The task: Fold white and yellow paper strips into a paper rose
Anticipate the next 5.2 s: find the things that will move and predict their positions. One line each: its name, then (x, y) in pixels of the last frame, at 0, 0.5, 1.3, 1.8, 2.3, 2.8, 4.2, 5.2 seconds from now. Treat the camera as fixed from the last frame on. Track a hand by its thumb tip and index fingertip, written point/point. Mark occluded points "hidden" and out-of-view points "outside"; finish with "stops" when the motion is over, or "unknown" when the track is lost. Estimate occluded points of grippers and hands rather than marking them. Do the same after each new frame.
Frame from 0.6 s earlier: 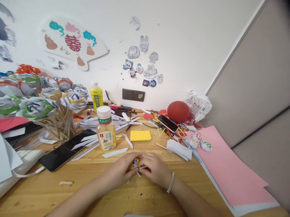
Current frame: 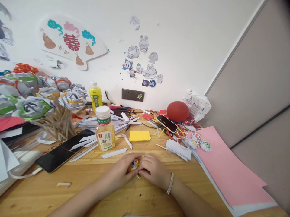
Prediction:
small thin wooden stick: hidden hidden hidden (140, 164) (143, 161) (146, 155) (144, 157) hidden
left hand: (137, 170)/(143, 158) (135, 172)/(144, 159) (135, 170)/(142, 160) (133, 170)/(143, 158) (133, 168)/(139, 152) (135, 166)/(139, 154) (137, 166)/(141, 155) (136, 164)/(141, 154)
right hand: (137, 171)/(139, 174) (139, 172)/(137, 173) (138, 169)/(138, 175) (140, 162)/(140, 164) (143, 162)/(142, 164) (147, 155)/(145, 156) (140, 159)/(142, 161) (144, 158)/(138, 157)

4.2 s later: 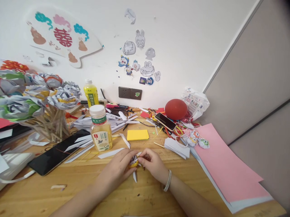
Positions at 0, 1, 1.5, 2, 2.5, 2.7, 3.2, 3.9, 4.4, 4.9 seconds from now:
right hand: (137, 159)/(140, 160) (141, 157)/(136, 156) (145, 158)/(137, 155) (142, 155)/(139, 155) (142, 155)/(139, 157) (142, 155)/(139, 157) (140, 158)/(137, 160) stops

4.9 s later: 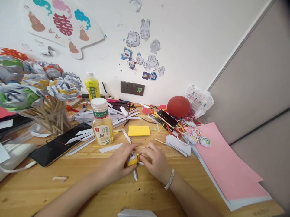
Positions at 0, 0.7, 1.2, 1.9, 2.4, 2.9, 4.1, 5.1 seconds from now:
left hand: (134, 163)/(140, 148) (134, 164)/(139, 147) (133, 167)/(141, 150) (132, 168)/(140, 151) (132, 169)/(140, 150) (135, 166)/(139, 153) (136, 165)/(140, 157) (138, 164)/(144, 151)
right hand: (141, 155)/(138, 155) (139, 158)/(137, 159) (138, 163)/(138, 162) (138, 160)/(140, 163) (142, 162)/(139, 163) (139, 159)/(137, 158) (140, 161)/(141, 156) (138, 159)/(140, 154)

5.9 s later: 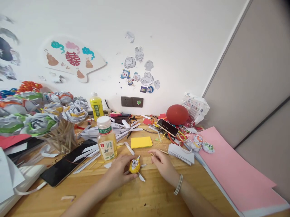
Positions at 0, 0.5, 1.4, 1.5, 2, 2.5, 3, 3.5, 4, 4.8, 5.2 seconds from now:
white and yellow paper rose: (135, 166) (135, 160) (143, 171) (142, 171) (141, 173) (142, 192) (141, 190) (141, 190) (139, 186) (137, 187) (135, 186)
small thin wooden stick: (152, 154) hidden hidden hidden hidden hidden (157, 159) stops
left hand: (136, 174)/(138, 158) (135, 165)/(136, 156) (139, 167)/(142, 159) (140, 168)/(144, 162) (140, 166)/(140, 166) (146, 174)/(139, 174) (142, 176)/(138, 176) (140, 178)/(140, 179) (143, 168)/(139, 175) (143, 169)/(135, 174) (142, 165)/(134, 173)
right hand: (152, 156)/(148, 153) (156, 158)/(148, 155) (145, 164)/(141, 161) (144, 165)/(140, 161) (143, 164)/(143, 165) (140, 173)/(144, 170) (142, 176)/(143, 173) (142, 178)/(142, 176) (140, 172)/(139, 173) (141, 174)/(135, 176) (139, 183)/(133, 182)

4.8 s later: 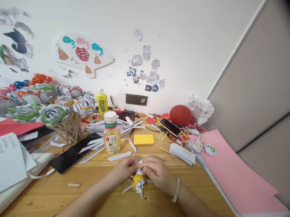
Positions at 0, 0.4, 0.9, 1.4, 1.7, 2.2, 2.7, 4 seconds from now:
white and yellow paper rose: (139, 181) (137, 180) (138, 179) (140, 171) (140, 169) (141, 169) (143, 171) (143, 184)
left hand: (145, 165)/(137, 169) (144, 161)/(136, 168) (145, 164)/(137, 170) (143, 159)/(139, 166) (142, 161)/(140, 159) (141, 163)/(142, 164) (141, 164)/(139, 169) (144, 172)/(142, 174)
right hand: (143, 169)/(137, 170) (141, 177)/(135, 176) (144, 168)/(139, 170) (146, 159)/(150, 161) (147, 163)/(145, 158) (145, 165)/(140, 159) (144, 166)/(144, 167) (144, 174)/(145, 176)

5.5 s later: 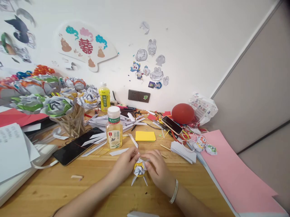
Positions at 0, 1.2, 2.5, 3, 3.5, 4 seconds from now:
white and yellow paper rose: (140, 168) (145, 167) (143, 176) (144, 179) (142, 175) (142, 173)
left hand: (141, 154)/(139, 157) (145, 157)/(145, 156) (144, 166)/(141, 167) (147, 162)/(145, 165) (145, 159)/(139, 165) (142, 158)/(140, 163)
right hand: (146, 162)/(141, 157) (151, 156)/(144, 157) (145, 167)/(147, 164) (143, 167)/(143, 171) (148, 168)/(142, 173) (147, 163)/(143, 160)

